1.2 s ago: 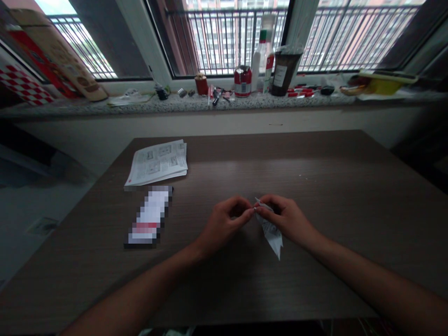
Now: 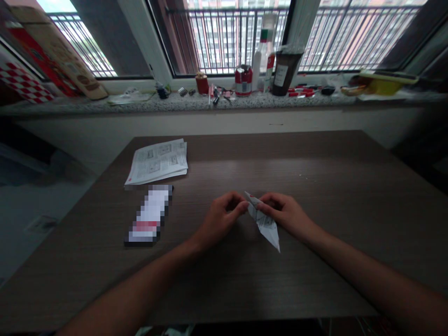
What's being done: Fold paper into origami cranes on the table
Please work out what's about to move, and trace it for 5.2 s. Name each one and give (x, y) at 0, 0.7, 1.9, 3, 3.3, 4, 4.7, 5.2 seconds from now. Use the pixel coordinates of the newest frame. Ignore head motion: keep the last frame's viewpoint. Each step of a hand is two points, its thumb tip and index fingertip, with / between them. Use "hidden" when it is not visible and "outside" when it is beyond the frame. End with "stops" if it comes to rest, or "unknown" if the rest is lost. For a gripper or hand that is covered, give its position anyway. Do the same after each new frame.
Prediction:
printed paper origami crane: (264, 221) (258, 204) (258, 203) (261, 216) (262, 222) (310, 159) (318, 158) (318, 157)
left hand: (249, 204)/(247, 207) (241, 195)/(239, 201) (242, 198)/(238, 204) (245, 203)/(242, 208) (242, 195)/(245, 198) (236, 203)/(240, 199) stops
right hand: (257, 207)/(257, 209) (263, 206)/(265, 210) (269, 198)/(272, 208) (271, 207)/(264, 196) (272, 210)/(272, 208) (321, 156)/(325, 159) (338, 151)/(347, 149) (277, 195)/(269, 184)

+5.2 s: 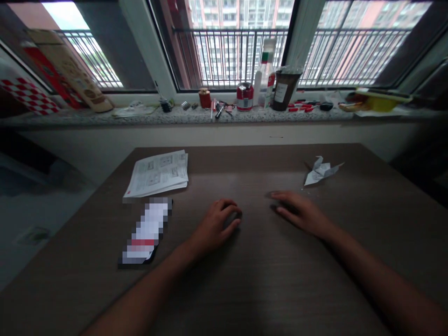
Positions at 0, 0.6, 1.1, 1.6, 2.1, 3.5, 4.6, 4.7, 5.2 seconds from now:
printed paper sheet with diagrams: (159, 173) (159, 173) (159, 173) (158, 172) (159, 170) (208, 180) (249, 216) (252, 218) (258, 220)
left hand: (237, 222)/(243, 215) (227, 207)/(230, 199) (182, 183)/(182, 176) (179, 186)/(179, 180) (178, 180)/(176, 185) (211, 204)/(214, 203) (256, 237)/(245, 201) (258, 242)/(249, 202) (259, 246)/(250, 204)
right hand: (279, 211)/(271, 198) (275, 221)/(263, 209) (275, 221)/(264, 208) (275, 221)/(264, 209) (275, 221)/(264, 209) (277, 212)/(267, 201) (259, 225)/(252, 207) (257, 222)/(250, 200) (265, 210)/(262, 188)

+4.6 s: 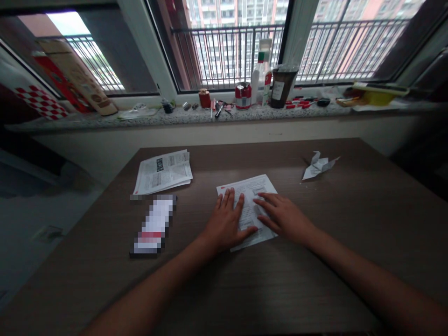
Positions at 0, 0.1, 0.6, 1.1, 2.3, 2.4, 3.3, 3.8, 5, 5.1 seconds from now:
printed paper sheet with diagrams: (249, 210) (252, 211) (258, 213) (259, 213) (249, 202) (249, 201) (253, 203) (252, 203) (256, 211) (256, 211)
left hand: (257, 229)/(246, 196) (258, 234)/(249, 197) (259, 238)/(250, 199) (259, 257)/(260, 214) (243, 247)/(253, 219) (240, 234)/(250, 221) (235, 210)/(237, 206) (234, 209)/(235, 196) (237, 214)/(240, 203) (237, 213)/(239, 200)
right hand: (259, 218)/(252, 202) (257, 215)/(251, 195) (265, 204)/(262, 184) (265, 204)/(263, 184) (276, 222)/(270, 221) (276, 221)/(271, 219) (278, 200)/(278, 201) (273, 201)/(269, 197) stops

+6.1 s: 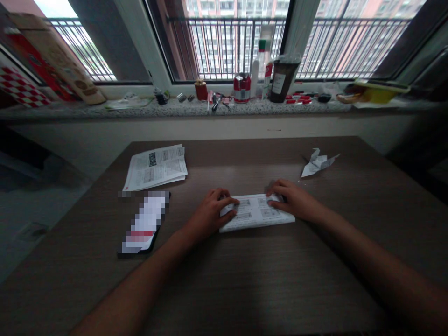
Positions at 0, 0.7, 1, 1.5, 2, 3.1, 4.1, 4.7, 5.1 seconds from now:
printed paper sheet with diagrams: (255, 212) (254, 211) (254, 211) (254, 215) (247, 235) (255, 229) (258, 244) (257, 243) (258, 240)
left hand: (235, 212)/(239, 204) (234, 210)/(237, 198) (234, 209)/(236, 199) (232, 211)/(236, 200) (244, 216)/(245, 214) (247, 217)/(243, 218) (241, 204)/(238, 205) (236, 198)/(233, 205) (236, 198)/(231, 204)
right hand: (270, 202)/(267, 198) (271, 200)/(270, 195) (270, 199)/(271, 195) (269, 202)/(270, 197) (264, 209)/(263, 208) (264, 195)/(269, 189) (259, 208)/(262, 198) (260, 206)/(255, 204) (259, 209)/(258, 203)

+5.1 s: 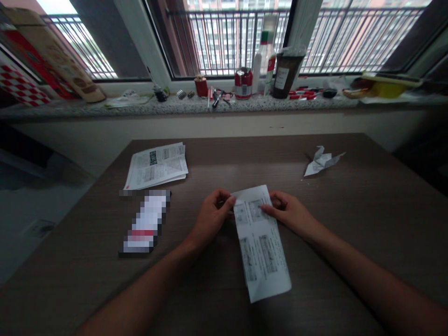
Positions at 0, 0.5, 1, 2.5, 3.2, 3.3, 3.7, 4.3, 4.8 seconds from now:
printed paper sheet with diagrams: (260, 241) (258, 227) (269, 251) (268, 252) (267, 253) (266, 253) (265, 253) (267, 257) (268, 260)
left hand: (237, 197)/(232, 203) (233, 194)/(228, 199) (244, 203)/(237, 209) (244, 203)/(239, 209) (243, 202)/(239, 208) (242, 202)/(238, 208) (241, 202)/(237, 208) (242, 202)/(238, 208) (244, 204)/(239, 210)
right hand: (261, 209)/(260, 203) (260, 227)/(256, 208) (266, 198)/(260, 200) (266, 202)/(264, 204) (267, 200)/(265, 204) (272, 195)/(267, 206) (272, 194)/(269, 209) (272, 197)/(271, 209) (272, 196)/(274, 211)

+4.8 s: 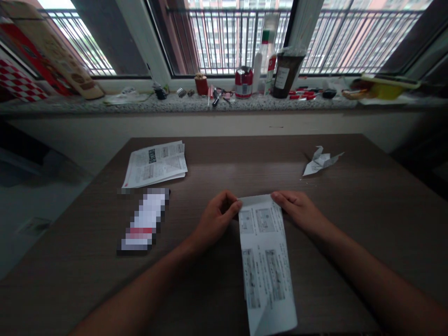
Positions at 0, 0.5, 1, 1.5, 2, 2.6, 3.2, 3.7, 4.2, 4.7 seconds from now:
printed paper sheet with diagrams: (267, 259) (263, 255) (263, 249) (263, 245) (258, 238) (258, 233) (258, 231) (261, 230) (268, 228) (267, 247)
left hand: (243, 203)/(238, 208) (240, 202)/(235, 207) (238, 199)/(234, 204) (237, 198)/(233, 204) (233, 195)/(228, 201) (231, 193)/(226, 199) (232, 193)/(227, 198) (232, 193)/(227, 199) (233, 200)/(230, 202) (247, 206)/(247, 212)
right hand: (271, 194)/(273, 210) (267, 202)/(266, 215) (268, 202)/(267, 217) (268, 206)/(273, 219) (267, 208)/(264, 220) (266, 208)/(266, 222) (264, 212)/(266, 223) (266, 210)/(271, 221) (268, 204)/(269, 215) (259, 221)/(262, 230)

